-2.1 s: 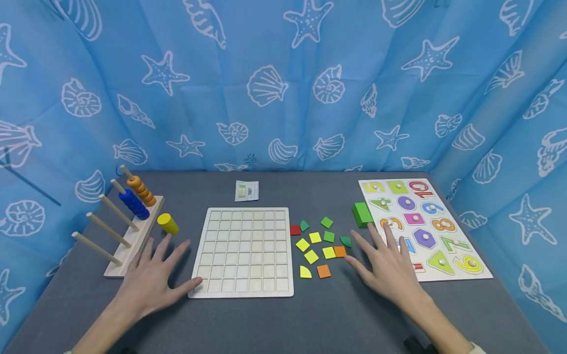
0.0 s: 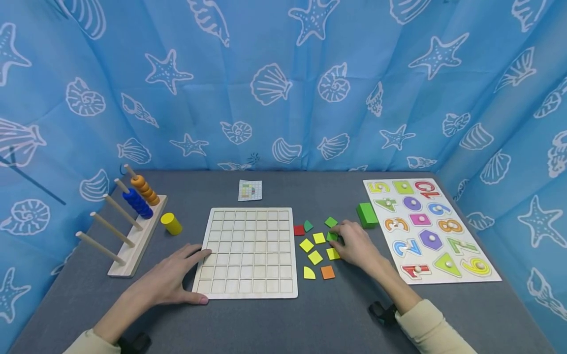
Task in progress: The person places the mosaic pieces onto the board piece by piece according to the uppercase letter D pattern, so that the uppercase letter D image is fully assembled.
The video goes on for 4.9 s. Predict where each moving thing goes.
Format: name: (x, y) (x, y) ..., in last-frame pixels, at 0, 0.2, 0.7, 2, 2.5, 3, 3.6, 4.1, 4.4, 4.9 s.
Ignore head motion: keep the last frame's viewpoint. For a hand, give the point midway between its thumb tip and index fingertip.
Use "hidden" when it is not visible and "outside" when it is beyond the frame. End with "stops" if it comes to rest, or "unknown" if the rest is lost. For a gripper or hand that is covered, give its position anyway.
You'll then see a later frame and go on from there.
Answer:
light green square tile: (332, 236) (330, 236) (311, 229) (232, 226) (227, 225) stops
right hand: (335, 238) (332, 238) (312, 231) (235, 227) (231, 226) (230, 226) (232, 225) (245, 220) (265, 213) (307, 212)

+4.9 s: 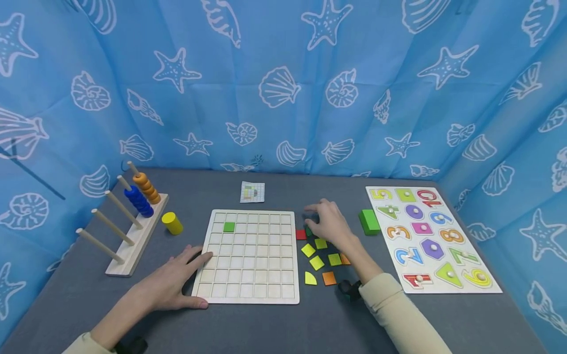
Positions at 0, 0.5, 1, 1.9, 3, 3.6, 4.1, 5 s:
light green square tile: (333, 227) (333, 227) (333, 228) (331, 229) (321, 225) (298, 225) (276, 223) (246, 229)
right hand: (310, 216) (330, 223) (333, 229) (334, 231) (322, 227) (300, 226) (278, 226) (248, 230)

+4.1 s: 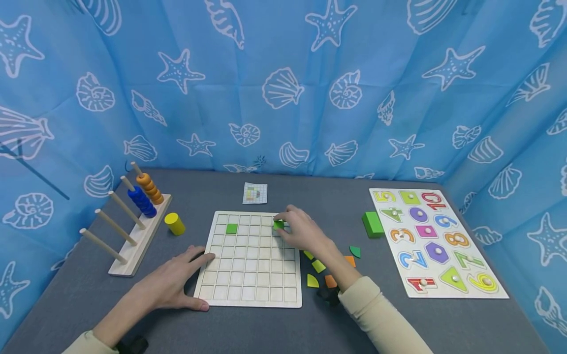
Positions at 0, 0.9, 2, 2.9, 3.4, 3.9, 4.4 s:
light green square tile: (278, 224) (249, 230) (243, 229) stops
right hand: (280, 227) (250, 232) (247, 229) (269, 228) (297, 243) (312, 254) (311, 255)

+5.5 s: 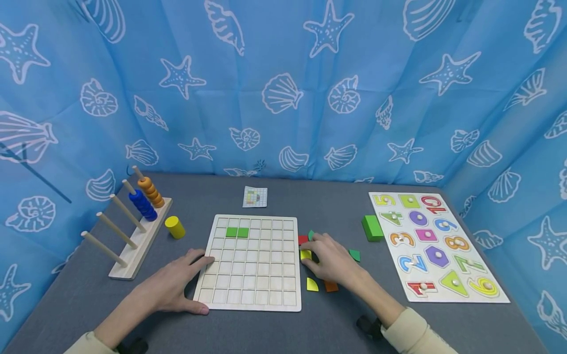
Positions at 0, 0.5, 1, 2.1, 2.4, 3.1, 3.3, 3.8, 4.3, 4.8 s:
yellow square tile: (306, 255) (297, 249) (282, 241) (256, 232) stops
right hand: (306, 257) (299, 251) (282, 243) (256, 234) (255, 234) (257, 233) (256, 233) (258, 233) (277, 230) (302, 233)

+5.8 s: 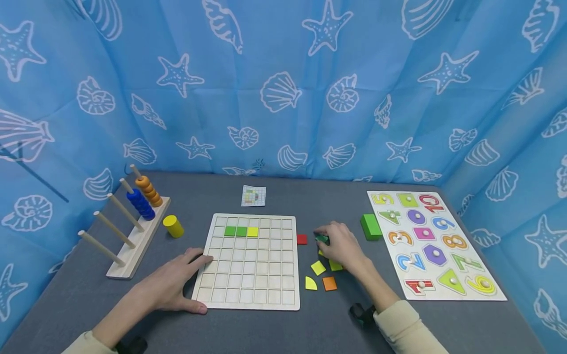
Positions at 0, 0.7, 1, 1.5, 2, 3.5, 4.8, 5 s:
dark green quarter-circle tile: (322, 238) (321, 236) (320, 237) (318, 236) (314, 233) (268, 241) (264, 244) (263, 244)
right hand: (322, 239) (321, 238) (321, 239) (320, 238) (316, 236) (267, 242) stops

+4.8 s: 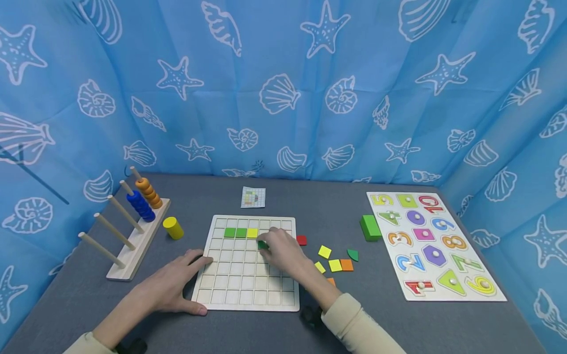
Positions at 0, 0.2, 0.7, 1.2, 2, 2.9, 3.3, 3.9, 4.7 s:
red square tile: (302, 240) (302, 240) (302, 240) (302, 240) (301, 241) (302, 244) (302, 243) (286, 245) (262, 255)
right hand: (264, 247) (265, 247) (285, 243) (301, 239) (303, 242) (306, 246) (305, 244) (289, 248) (267, 258)

